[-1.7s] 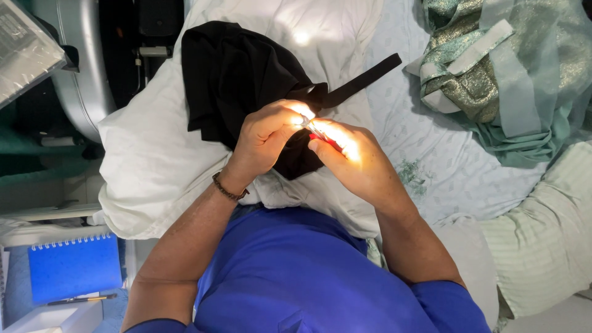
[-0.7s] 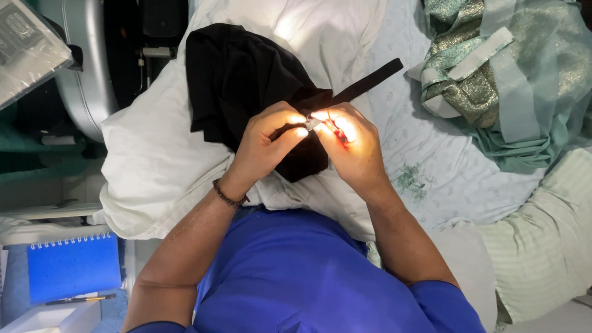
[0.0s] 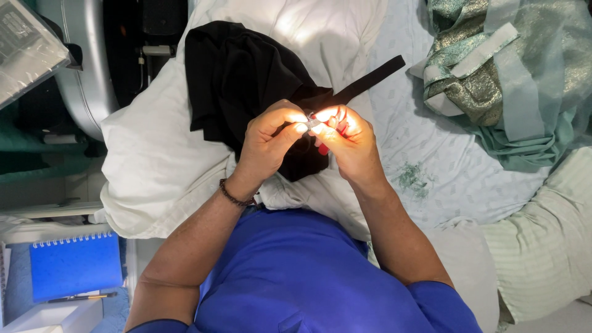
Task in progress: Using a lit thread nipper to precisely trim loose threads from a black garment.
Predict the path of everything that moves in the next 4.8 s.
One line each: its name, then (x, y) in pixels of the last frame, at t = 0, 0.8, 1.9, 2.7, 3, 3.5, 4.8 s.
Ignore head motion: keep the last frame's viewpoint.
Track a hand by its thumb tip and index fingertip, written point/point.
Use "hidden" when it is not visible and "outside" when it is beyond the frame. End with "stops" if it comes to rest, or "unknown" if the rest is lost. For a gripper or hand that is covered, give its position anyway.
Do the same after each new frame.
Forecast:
right hand: (312, 124)/(315, 122) (320, 139)/(321, 129) (320, 136)/(319, 128) (322, 129)/(316, 134) (318, 126)/(317, 125) (320, 122)/(326, 132) (321, 135)/(321, 140)

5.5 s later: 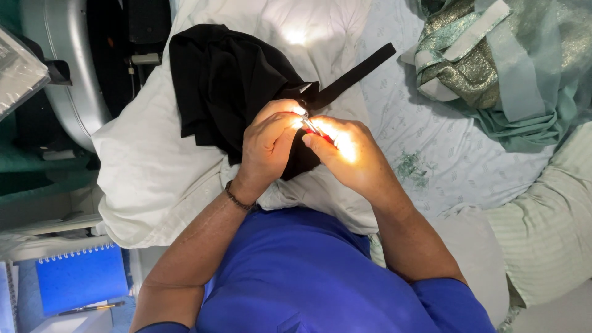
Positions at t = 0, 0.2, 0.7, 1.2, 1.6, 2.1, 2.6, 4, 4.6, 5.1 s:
right hand: (309, 132)/(316, 146) (309, 131)/(315, 144) (308, 134)/(310, 144) (302, 129)/(303, 139) (309, 135)/(306, 140) (305, 132)/(307, 140) (303, 129)/(305, 137) (308, 120)/(307, 118) (306, 121)/(306, 109) (307, 119)/(302, 117)

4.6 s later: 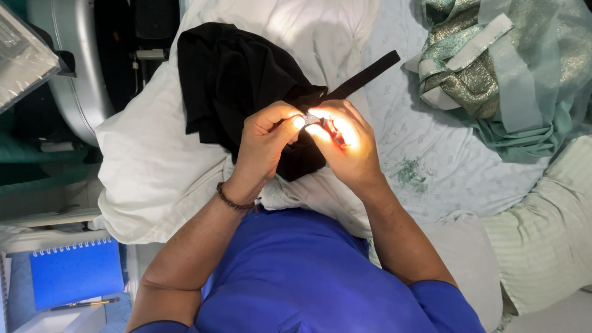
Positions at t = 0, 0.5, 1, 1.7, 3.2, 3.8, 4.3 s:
right hand: (312, 122)/(313, 110) (314, 120)/(309, 118) (319, 119)/(320, 109) (313, 137)/(314, 127) (317, 127)/(318, 111) (316, 118)/(311, 118) (314, 117)/(317, 111)

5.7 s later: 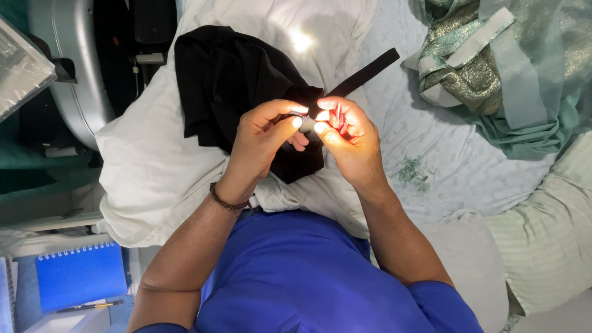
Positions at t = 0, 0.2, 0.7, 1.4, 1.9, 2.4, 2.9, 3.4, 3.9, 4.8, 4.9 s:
red thread nipper: (339, 126) (336, 126) (337, 127) (333, 131) (332, 133) (343, 137) (336, 143) (344, 130) (343, 129) (332, 141) (329, 143)
left hand: (300, 122)/(304, 110) (302, 123)/(303, 117) (301, 121)/(303, 116) (306, 116)/(310, 119) (310, 122)/(311, 110) (307, 117)/(308, 109) (304, 117)/(307, 111) (309, 120)/(304, 111) (305, 117)/(315, 105) (312, 123)/(317, 117) (312, 124)/(317, 116)
right hand: (317, 125)/(321, 104) (318, 126)/(321, 105) (319, 125)/(323, 104) (315, 126)/(325, 101) (321, 119)/(335, 96) (336, 116)/(334, 105) (316, 134)/(315, 128) (322, 120)/(324, 120) (320, 116)/(325, 118) (323, 124)/(325, 128) (319, 125)/(323, 127)

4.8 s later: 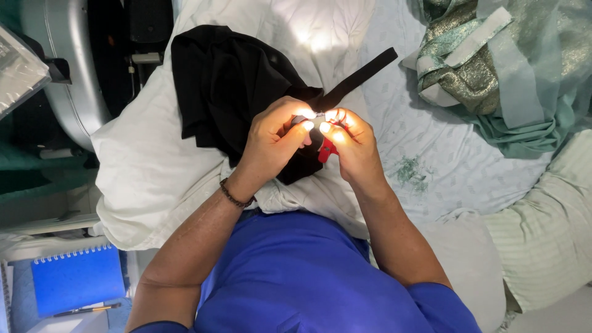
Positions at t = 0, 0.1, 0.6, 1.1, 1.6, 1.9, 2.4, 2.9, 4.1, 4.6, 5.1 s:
red thread nipper: (330, 141) (327, 142) (343, 139) (328, 135) (329, 135) (329, 135) (329, 136) (328, 137) (330, 151) (332, 139) (334, 136)
left hand: (310, 123)/(315, 116) (310, 123)/(315, 116) (303, 120)/(306, 115) (306, 120)/(309, 116) (306, 122)/(310, 118) (308, 121)/(310, 118) (308, 125)/(310, 121) (305, 127)/(309, 124) (306, 129)/(307, 126) (306, 125)/(308, 122) (307, 125)/(309, 122)
right hand: (321, 124)/(323, 128) (317, 124)/(321, 126) (332, 133)/(331, 119) (313, 133)/(317, 129) (310, 132)/(315, 131) (308, 132)/(316, 132) (309, 133)/(313, 131) (310, 136)/(314, 135) (326, 132)/(316, 137) (321, 137)/(318, 133) (322, 137)/(314, 132)

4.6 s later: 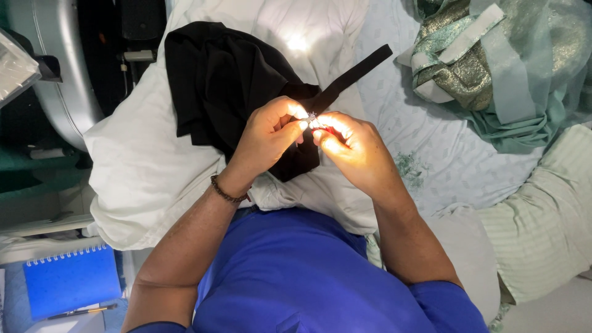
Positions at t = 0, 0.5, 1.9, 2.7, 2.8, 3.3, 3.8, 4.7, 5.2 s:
red thread nipper: (329, 135) (331, 133) (328, 135) (327, 136) (327, 136) (327, 135) (327, 135) (322, 145) (327, 142)

